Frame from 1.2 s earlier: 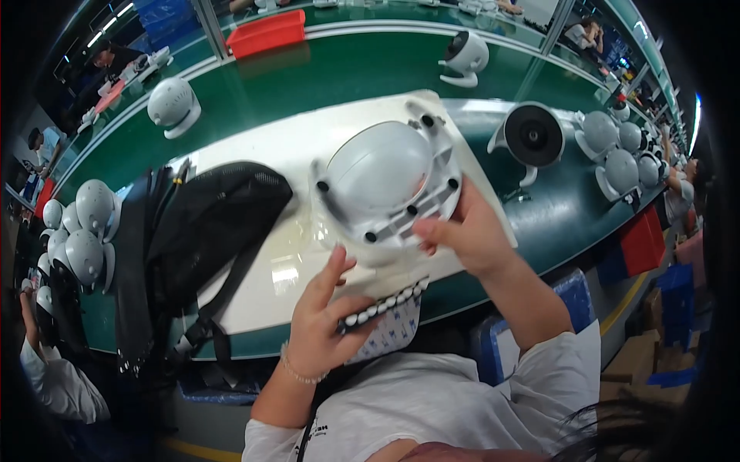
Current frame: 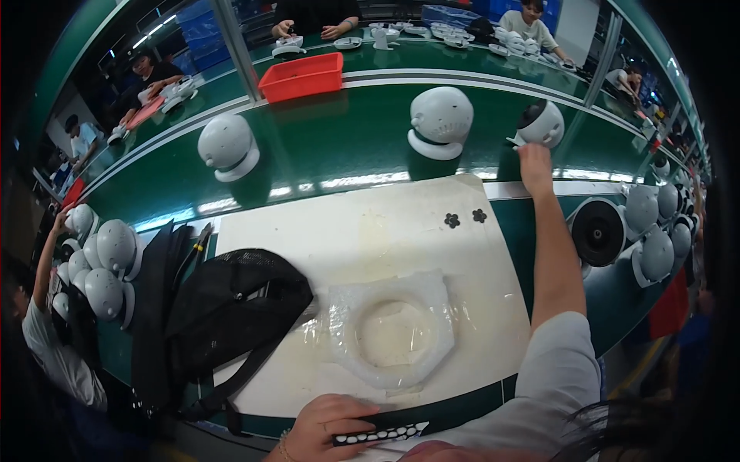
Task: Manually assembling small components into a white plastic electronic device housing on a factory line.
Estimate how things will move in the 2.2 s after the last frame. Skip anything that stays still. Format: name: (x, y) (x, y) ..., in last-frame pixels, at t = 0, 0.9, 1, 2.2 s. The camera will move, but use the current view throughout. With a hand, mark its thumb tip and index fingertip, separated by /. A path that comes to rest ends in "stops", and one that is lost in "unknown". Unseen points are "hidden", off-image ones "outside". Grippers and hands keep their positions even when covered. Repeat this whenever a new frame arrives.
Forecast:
white round device housing: (539, 125) (388, 336) stops
sheet of black adhesive pads: (382, 435) (365, 429) (367, 429) (389, 443)
left hand: (370, 445)/(374, 426) (355, 427)/(348, 411) (358, 428)/(350, 413) (390, 435)/(383, 430)
right hand: (519, 149)/(522, 149) (468, 342)/(505, 312) (443, 385)/(470, 362) (403, 459)/outside

